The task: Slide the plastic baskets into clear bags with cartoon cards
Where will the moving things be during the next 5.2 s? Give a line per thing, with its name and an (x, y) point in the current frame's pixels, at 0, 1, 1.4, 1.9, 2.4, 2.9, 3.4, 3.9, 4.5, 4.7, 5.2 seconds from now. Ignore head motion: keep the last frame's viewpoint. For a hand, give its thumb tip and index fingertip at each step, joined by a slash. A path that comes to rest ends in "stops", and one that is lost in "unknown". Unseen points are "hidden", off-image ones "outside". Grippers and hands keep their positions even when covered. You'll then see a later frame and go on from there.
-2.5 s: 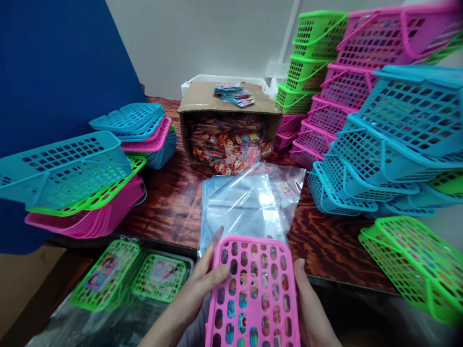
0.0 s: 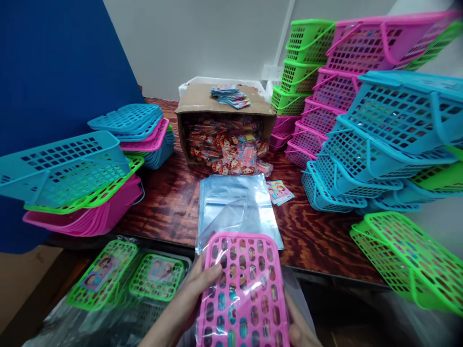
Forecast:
pink lidded plastic basket: (242, 297) (246, 294) (247, 296) (262, 277) (256, 216) (247, 209) (247, 210) (250, 209) (248, 199) (241, 199) (239, 205)
clear plastic bag: (242, 260) (245, 273) (247, 275) (261, 250) (254, 191) (247, 196) (248, 197) (249, 196) (248, 183) (242, 187) (238, 195)
left hand: (220, 263)/(218, 241) (209, 257)/(224, 248) (211, 207)/(212, 196) (215, 270)/(220, 272) (222, 213)/(224, 219) (213, 213)/(216, 218) (224, 218)/(227, 219) (237, 216)/(234, 217) (231, 216)/(233, 214) (221, 218)/(225, 210) (219, 225)/(225, 218)
right hand: (292, 314)/(266, 276) (270, 277)/(269, 262) (272, 277)/(269, 258) (282, 255)/(272, 248) (270, 202)/(259, 201) (275, 200)/(280, 192) (264, 216)/(260, 216) (270, 212)/(266, 212) (290, 220)/(280, 214) (287, 222)/(282, 219) (288, 233)/(280, 225)

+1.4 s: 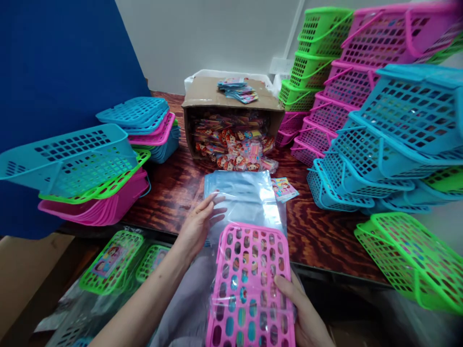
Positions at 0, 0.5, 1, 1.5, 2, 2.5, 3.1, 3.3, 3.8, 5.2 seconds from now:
pink lidded plastic basket: (251, 287) (266, 270) (262, 211) (253, 204) (253, 205) (256, 204) (254, 194) (247, 194) (246, 200) (270, 233)
clear plastic bag: (251, 268) (265, 244) (261, 187) (253, 192) (253, 192) (255, 192) (255, 179) (249, 182) (244, 190) (266, 214)
left hand: (217, 201)/(218, 191) (221, 261)/(226, 264) (228, 207)/(230, 213) (218, 207)/(222, 212) (229, 212)/(232, 213) (243, 211)/(239, 212) (237, 211)/(239, 209) (228, 212)/(231, 204) (226, 218)/(231, 212) (235, 223)/(238, 212)
right hand: (276, 270)/(272, 252) (287, 249)/(276, 243) (276, 198)/(264, 197) (281, 196)/(285, 189) (269, 212)/(265, 212) (276, 208)/(272, 207) (297, 216)/(288, 210) (294, 218)/(288, 215) (294, 228)/(287, 221) (282, 225)/(269, 223)

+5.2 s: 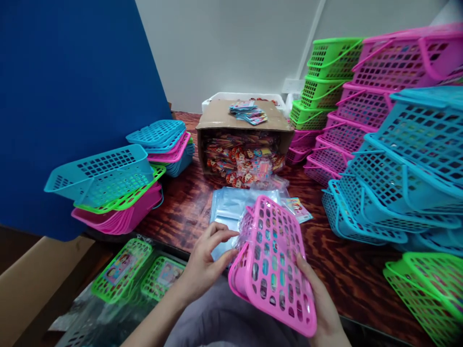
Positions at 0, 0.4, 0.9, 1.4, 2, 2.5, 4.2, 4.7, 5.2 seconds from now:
pink lidded plastic basket: (275, 262) (273, 269) (267, 267) (265, 268) (264, 273) (254, 273) hidden (243, 324) (249, 307)
clear plastic bag: (271, 239) (268, 247) (266, 247) (263, 248) (261, 254) (255, 256) hidden (247, 317) (253, 300)
left hand: (235, 248)/(240, 236) (230, 237)/(231, 237) (234, 241)/(235, 238) (233, 242)/(235, 244) (217, 256)/(219, 263) (226, 245)/(231, 244) (204, 299)/(212, 300) (227, 329)/(229, 268) (238, 305)/(238, 262)
right hand: (287, 254)/(275, 250) (287, 259)/(273, 255) (288, 260)/(268, 256) (283, 263)/(268, 261) (281, 265)/(262, 264) (276, 266)/(258, 261) unknown

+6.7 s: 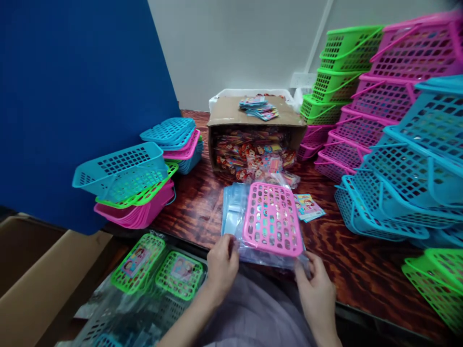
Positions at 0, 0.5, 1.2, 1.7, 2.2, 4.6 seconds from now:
cartoon card: (309, 206) (309, 206) (309, 206) (309, 206) (309, 206) (325, 182)
left hand: (234, 243)/(236, 243) (237, 242)/(240, 234) (221, 248)/(224, 230) (255, 207)/(258, 212) (258, 211)/(253, 209) (223, 282)/(226, 272)
right hand: (295, 258)/(297, 256) (292, 255)/(291, 271) (312, 292)/(308, 271) (294, 214)/(282, 214) (297, 214)/(284, 211) (340, 183)/(341, 189)

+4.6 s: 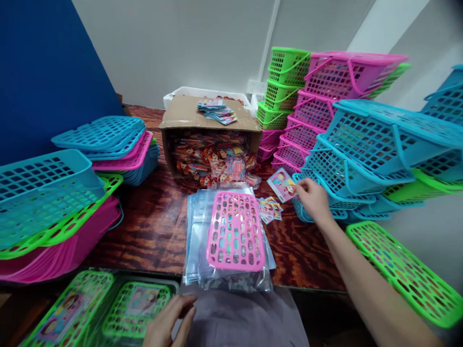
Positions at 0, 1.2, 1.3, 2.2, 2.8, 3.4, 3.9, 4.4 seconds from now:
cartoon card: (282, 184) (236, 314) (232, 302) (237, 235) (235, 225) (238, 225) stops
left hand: (192, 314)/(194, 300) (209, 273)/(213, 274) (211, 274)/(214, 275) (210, 274)/(218, 277) (215, 286)/(219, 274) (231, 249)/(235, 223) (214, 212)/(221, 220) (225, 223)/(223, 218)
right hand: (293, 184)/(294, 189) (254, 315)/(255, 318) (251, 307)/(252, 312) (214, 291)/(227, 254) (220, 269)/(228, 237) (256, 248)/(252, 225) (261, 224)/(265, 208) (250, 223)/(257, 206)

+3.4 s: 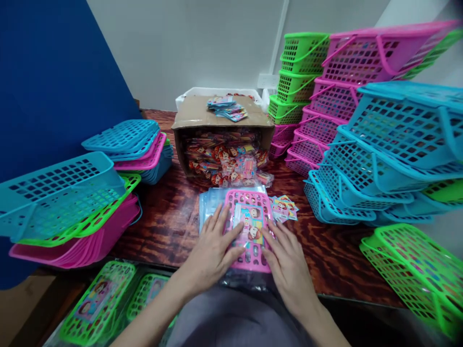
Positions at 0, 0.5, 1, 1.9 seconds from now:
pink lidded plastic basket: (247, 229) (247, 231) (249, 232) (173, 304)
clear plastic bag: (247, 234) (247, 236) (248, 236) (164, 306)
cartoon card: (248, 223) (247, 224) (250, 224) (165, 305)
left hand: (241, 247)/(245, 221) (224, 209)/(232, 217) (235, 220)/(233, 216) outside/(142, 285)
right hand: (267, 247)/(263, 224) (272, 222)/(277, 206) (261, 221)/(268, 204) unknown

